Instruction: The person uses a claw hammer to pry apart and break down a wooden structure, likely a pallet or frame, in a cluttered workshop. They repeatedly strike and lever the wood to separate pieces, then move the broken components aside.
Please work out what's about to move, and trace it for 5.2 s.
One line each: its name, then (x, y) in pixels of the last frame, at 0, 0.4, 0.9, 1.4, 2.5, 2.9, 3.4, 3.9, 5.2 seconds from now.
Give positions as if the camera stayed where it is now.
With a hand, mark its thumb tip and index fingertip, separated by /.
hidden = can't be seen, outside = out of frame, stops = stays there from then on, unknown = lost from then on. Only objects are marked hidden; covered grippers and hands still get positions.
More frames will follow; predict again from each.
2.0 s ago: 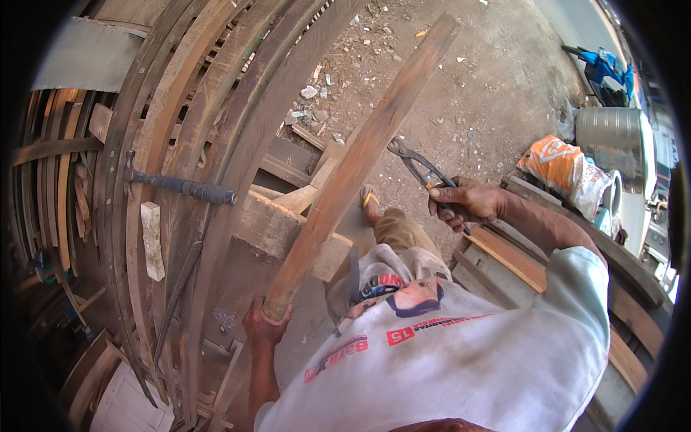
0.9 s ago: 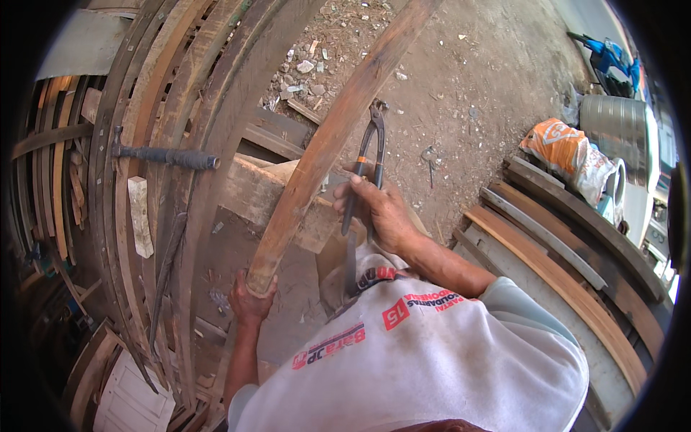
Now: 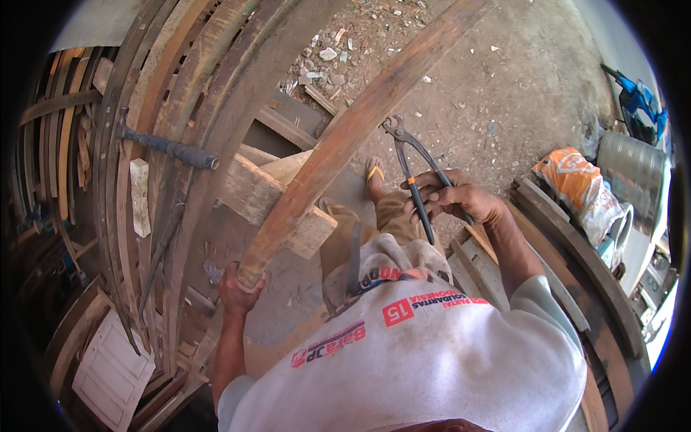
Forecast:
metal pincers with dark handles: (419, 167) (425, 158) (388, 168) (383, 183) (422, 169) (427, 166) (421, 172) (380, 178) (263, 284)
long brown plank with orange patch: (340, 140) (338, 141) (335, 147) (315, 164) (332, 151) (333, 150) (336, 155) (326, 156) (213, 384)
left hand: (263, 276)/(239, 267) (262, 276)/(239, 265) (263, 274)/(242, 263) (267, 268)/(243, 261) (265, 275)/(240, 266) (264, 276)/(240, 266) (264, 276)/(242, 266) (267, 270)/(243, 262) (293, 303)/(288, 301)
right hand: (440, 196)/(410, 186) (437, 176)/(425, 191) (382, 184)/(371, 203) (388, 184)/(365, 194) (430, 192)/(413, 204) (443, 181)/(420, 204) (431, 181)/(428, 211) (370, 180)/(357, 198) (266, 298)/(283, 292)

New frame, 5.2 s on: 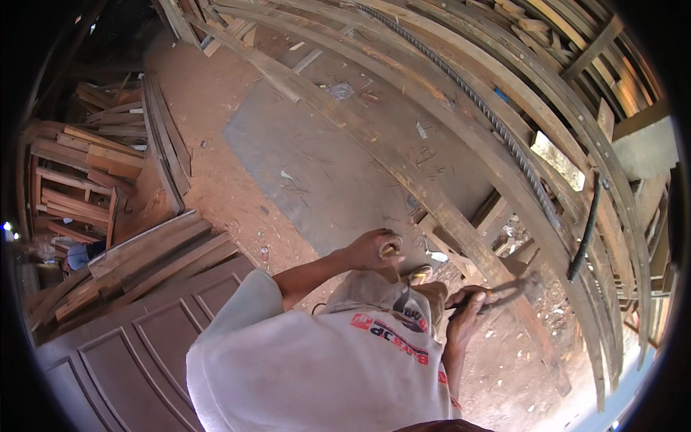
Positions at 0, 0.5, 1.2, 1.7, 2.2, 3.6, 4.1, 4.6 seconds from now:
metal pincers with dark handles: (499, 294) (462, 259) (418, 221) (394, 199) (389, 184) (359, 150) (432, 108) (443, 98)
long brown plank with orange patch: (416, 186) (416, 186) (416, 186) (416, 186) (416, 186) (319, 104) (350, 138) (344, 131)
left hand: (399, 259)/(397, 249) (327, 281)/(317, 279) (302, 196)/(297, 201) (279, 102)/(278, 103) (243, 81)/(239, 82) (273, 87)/(282, 76) (313, 124)/(329, 110) (327, 128)/(343, 123)
right hand: (482, 289)/(464, 290) (463, 256)/(447, 272) (428, 214)/(409, 227) (387, 206)/(379, 219) (377, 193)/(356, 207) (338, 156)/(334, 167) (404, 129)/(428, 128) (442, 128)/(452, 112)

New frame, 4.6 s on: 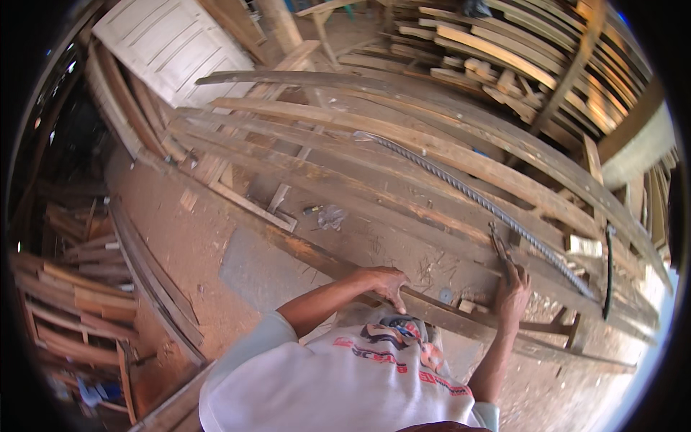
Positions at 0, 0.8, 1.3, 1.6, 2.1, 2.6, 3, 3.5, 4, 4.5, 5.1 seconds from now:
metal pincers with dark handles: (502, 251) (499, 252) (504, 228) (507, 226) (507, 222) (506, 222) (508, 229) stops
claw hammer with black wrapped handle: (609, 270) (609, 270) (609, 270) (609, 270) (609, 270) (609, 270) (609, 270) (609, 271) (610, 287) (601, 309) (601, 309)
long brown plank with orange patch: (405, 299) (407, 303) (452, 331) stops
long light tan plank: (432, 146) (432, 146) (432, 146) (432, 146) (520, 198) (522, 201) (510, 192) (506, 190) (516, 192) (522, 197) (457, 155)
left hand: (399, 312)/(403, 293) (416, 299)/(404, 284) (422, 284)/(419, 272) (498, 187)/(496, 171) (507, 183)/(491, 168) (503, 184)/(488, 167) (501, 181)/(483, 162) (500, 178)/(484, 160) (498, 176)/(480, 162) (494, 175)/(479, 164) (351, 211)/(334, 199)
right hand: (506, 277)/(511, 260) (505, 280)/(509, 263) (496, 257)/(511, 241) (496, 255)/(515, 247) (491, 249)/(514, 243) (489, 250)/(510, 245) (492, 250)/(512, 246) (607, 277)/(614, 279) (604, 303)/(605, 305) (548, 308)/(552, 302) (473, 336)/(477, 318)

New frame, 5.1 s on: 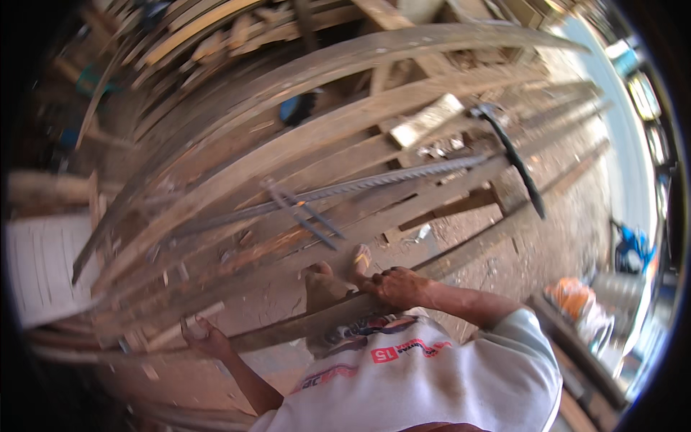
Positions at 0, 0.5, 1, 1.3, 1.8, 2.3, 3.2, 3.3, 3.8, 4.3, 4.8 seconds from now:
long brown plank with orange patch: (356, 310) (304, 319) (304, 324) (318, 314) (356, 272) (363, 192) (277, 158) (278, 154) (296, 153) stops
long dark grey plank: (275, 78) (275, 78) (275, 78) (275, 78) (275, 78) (275, 78) (275, 78) (275, 78) (275, 78) (207, 121) (278, 86)
left hand: (199, 314)/(184, 315) (207, 342)/(214, 351) (228, 342)/(235, 337) (258, 338)/(262, 332) (238, 318)/(244, 305) (184, 243)/(189, 235) (188, 175)/(200, 183) (189, 171)/(205, 186) (179, 169)/(161, 172) (180, 170)/(167, 142) (160, 183)/(155, 153)
right hand: (381, 306)/(371, 285) (396, 305)/(384, 288) (446, 298)/(441, 288) (485, 272)/(485, 261) (518, 234)/(515, 214) (494, 157)/(490, 120) (420, 88)/(404, 60) (421, 86)/(403, 59) (380, 74)/(375, 54) (338, 80)/(324, 54) (325, 92)/(324, 63)

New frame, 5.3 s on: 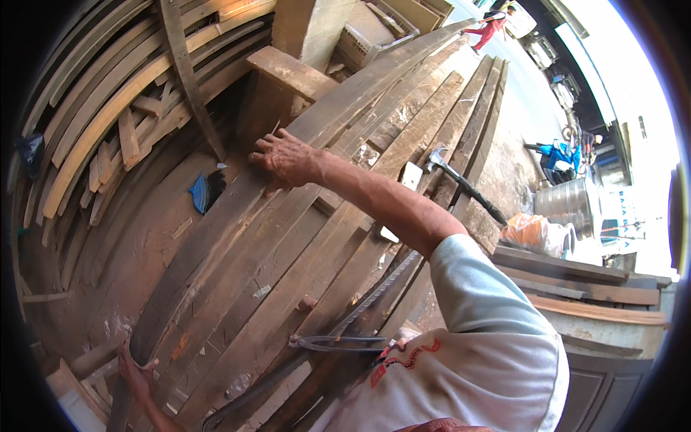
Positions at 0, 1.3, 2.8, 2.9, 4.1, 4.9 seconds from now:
long dark grey plank: (232, 211) (197, 237) (187, 295) (186, 302) (215, 235) (206, 251)
left hand: (152, 366)/(124, 338) (158, 347)/(126, 324) (184, 356)/(148, 328) (186, 356)/(151, 328) (159, 354)/(130, 326) (158, 354)/(129, 331)
right hand: (270, 193)/(251, 157) (257, 198)/(240, 151) (289, 193)/(259, 169) (292, 192)/(261, 167) (258, 213)/(247, 167) (269, 204)/(245, 167)

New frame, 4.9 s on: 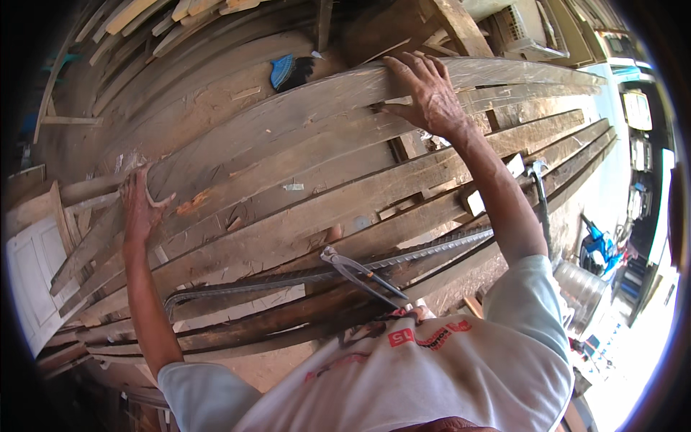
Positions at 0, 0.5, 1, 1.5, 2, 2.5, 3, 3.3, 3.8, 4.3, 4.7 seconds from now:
long dark grey plank: (286, 113) (287, 162) (306, 148) (306, 148) (306, 148) (306, 148) (306, 148) (325, 140) (324, 111) (340, 86) (319, 96)
long reddish-brown plank: (278, 106) (278, 106) (281, 112) (294, 114) (287, 125) (341, 224) (350, 239) stops
left hand: (165, 199)/(146, 164) (170, 252)/(148, 208) (181, 186)/(160, 166) (175, 190)/(158, 161) (150, 220)/(130, 183) (234, 307)/(195, 267) (197, 256)/(164, 235) (179, 236)/(151, 199) (170, 225)/(143, 189) (173, 197)/(155, 157) (159, 198)/(148, 175)
right hand: (384, 103)/(385, 54) (414, 140)/(405, 88) (377, 97)/(378, 57) (374, 99)/(371, 63) (399, 103)/(395, 50) (458, 212)/(451, 166) (440, 172)/(435, 125) (428, 138)/(420, 90) (431, 116)/(431, 69) (431, 91)/(429, 47) (397, 90)/(404, 63)

